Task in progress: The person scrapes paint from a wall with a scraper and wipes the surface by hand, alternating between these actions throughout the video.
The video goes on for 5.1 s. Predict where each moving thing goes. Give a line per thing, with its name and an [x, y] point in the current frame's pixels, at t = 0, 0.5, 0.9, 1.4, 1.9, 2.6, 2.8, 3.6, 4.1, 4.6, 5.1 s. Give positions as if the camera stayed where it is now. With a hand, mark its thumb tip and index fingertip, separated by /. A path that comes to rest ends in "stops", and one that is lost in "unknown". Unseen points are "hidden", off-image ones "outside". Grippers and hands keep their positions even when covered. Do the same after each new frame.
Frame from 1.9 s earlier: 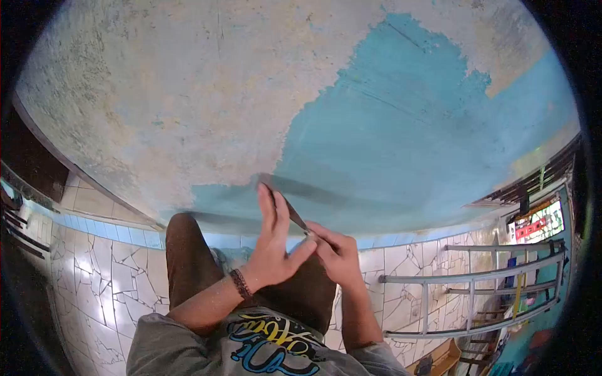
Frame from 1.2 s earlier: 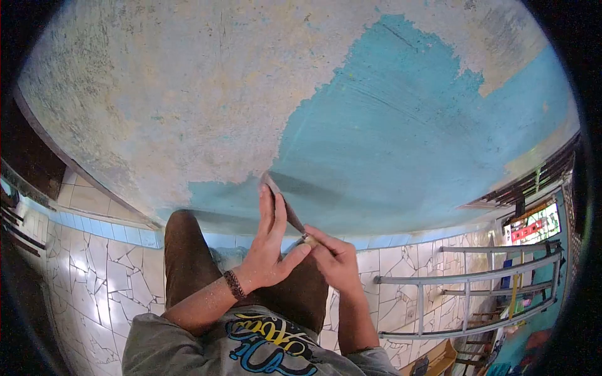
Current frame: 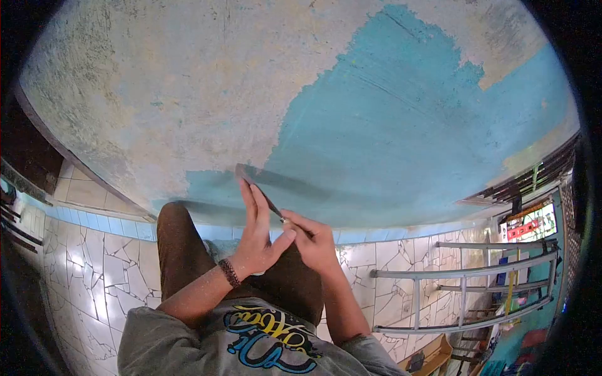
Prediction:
metal paint scraper with pale handle: [274, 209] [286, 212] [294, 217] [294, 215] [293, 214] [285, 211] [281, 207] [288, 196] [268, 183] [267, 183] [272, 185]
left hand: [293, 231]/[254, 183] [294, 239]/[268, 190] [305, 247]/[277, 196] unknown
right hand: [300, 229]/[295, 213] [303, 234]/[298, 222] [307, 238]/[303, 223] [306, 235]/[302, 219] [307, 234]/[304, 219] [305, 231]/[301, 216] [300, 227]/[295, 212] [313, 223]/[306, 199] [294, 207]/[284, 185] [286, 208]/[281, 188] [293, 209]/[288, 189]

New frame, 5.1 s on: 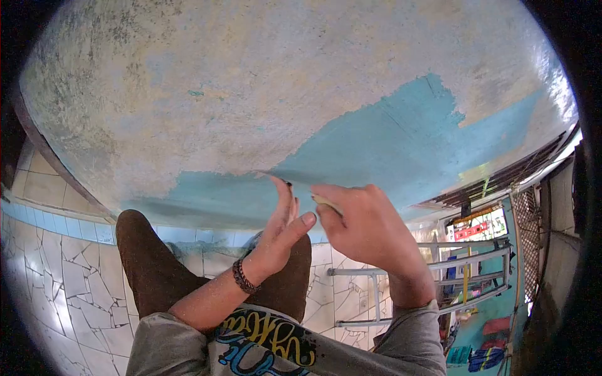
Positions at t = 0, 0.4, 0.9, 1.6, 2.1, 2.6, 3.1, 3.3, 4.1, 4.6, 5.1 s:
metal paint scraper with pale handle: [301, 191] [296, 194] [305, 189] [312, 193] [304, 198] [302, 201] [307, 200] [293, 202] [284, 203] [280, 201] [279, 201]
left hand: [310, 216]/[279, 175] [306, 227]/[272, 178] [319, 229]/[281, 175] [315, 235]/[273, 177] [311, 246]/[274, 179] [312, 248]/[276, 180] [312, 250]/[279, 182] [306, 249]/[273, 186] [296, 249]/[263, 182] stops
right hand: [330, 212]/[322, 195] [320, 216]/[310, 203] [333, 208]/[328, 193] [330, 215]/[325, 201] [324, 222]/[319, 206] [322, 223]/[317, 210] [330, 221]/[323, 208] [313, 222]/[308, 209] [301, 227]/[298, 214] [302, 221]/[298, 209] [301, 220]/[298, 208]

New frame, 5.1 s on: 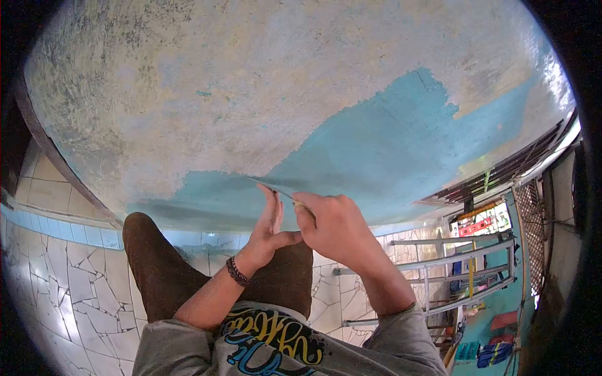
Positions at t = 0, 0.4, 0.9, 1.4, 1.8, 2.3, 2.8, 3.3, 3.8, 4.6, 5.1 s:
metal paint scraper with pale handle: [284, 195] [301, 195] [293, 198] [283, 200] [274, 196] [266, 194] [266, 194] [260, 196] [263, 199] [274, 202] [265, 200]
left hand: [303, 241]/[266, 180] [307, 242]/[275, 180] [304, 243]/[272, 179] [296, 244]/[267, 182] [284, 236]/[259, 180] [279, 241]/[252, 178] [277, 245]/[251, 177] [272, 241]/[248, 178] [273, 237]/[250, 180] [275, 241]/[253, 180] [270, 240]/[246, 184]
right hand: [305, 212]/[302, 201] [319, 213]/[314, 202] [310, 220]/[306, 209] [303, 220]/[298, 210] [289, 210]/[286, 202] [281, 211]/[281, 202] [281, 217]/[280, 206] [275, 213]/[275, 206] [279, 214]/[278, 206] [287, 218]/[286, 208] [278, 217]/[275, 206]

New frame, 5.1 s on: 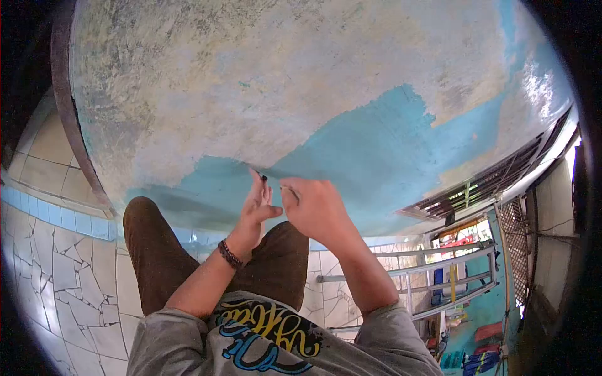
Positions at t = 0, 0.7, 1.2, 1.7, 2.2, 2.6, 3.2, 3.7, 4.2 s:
metal paint scraper with pale handle: [276, 180] [277, 177] [279, 184] [279, 179] [270, 179] [302, 175] [245, 169] [244, 228] [261, 229]
left hand: [278, 215]/[256, 170] [278, 213]/[247, 162] [283, 217]/[252, 165] [288, 214]/[258, 165] [277, 212]/[250, 167] [294, 214]/[268, 161] [266, 184]/[242, 143] [352, 94]/[372, 52] [311, 159]/[332, 143]
right hand: [288, 191]/[285, 185] [295, 189]/[293, 180] [296, 199]/[295, 189] [294, 199]/[291, 190] [282, 197]/[279, 193] [321, 187]/[318, 179] [259, 198]/[251, 187] [246, 252]/[246, 257] [257, 249]/[258, 253]

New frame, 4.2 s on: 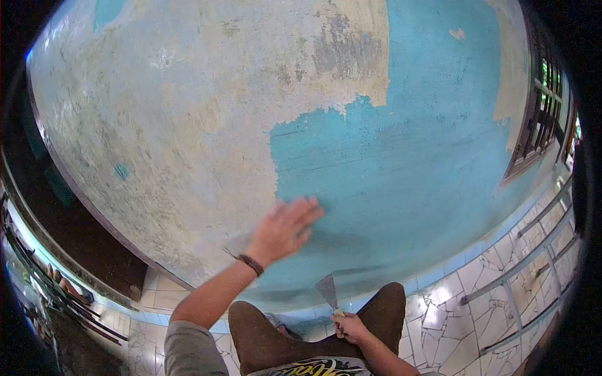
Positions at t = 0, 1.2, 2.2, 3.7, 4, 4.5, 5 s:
metal paint scraper with pale handle: [332, 299] [299, 237] [265, 200] [266, 194] [276, 208] [316, 306] [324, 303]
left hand: [308, 235]/[317, 210] [269, 237]/[272, 206] [266, 203]/[271, 184] [259, 193]/[272, 175] [265, 206]/[280, 186] [306, 306]/[314, 289] [317, 312]/[306, 300]
right hand: [331, 317]/[334, 320] [312, 268]/[309, 239] [279, 243]/[278, 210] [278, 238]/[280, 203] [287, 240]/[286, 213] [322, 319]/[318, 312] [331, 291]/[335, 284]

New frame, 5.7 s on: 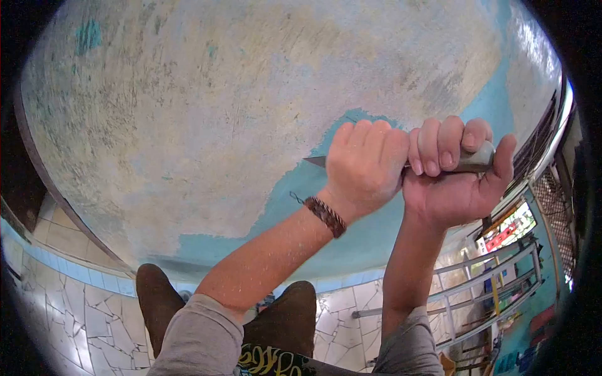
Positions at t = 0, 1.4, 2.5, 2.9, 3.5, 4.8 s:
metal paint scraper with pale handle: [404, 162] [394, 158] [355, 181] [347, 186] [367, 182] [324, 202]
left hand: [395, 155]/[391, 152] [384, 154]/[379, 151] [361, 170]/[355, 174] [353, 179]/[348, 183] [364, 171]/[360, 175] [330, 193]/[327, 195]
right hand: [511, 142]/[476, 147] [506, 141]/[465, 177] [451, 168]/[415, 191] [428, 179]/[403, 202] [465, 191]/[422, 204] [402, 211]/[368, 222]

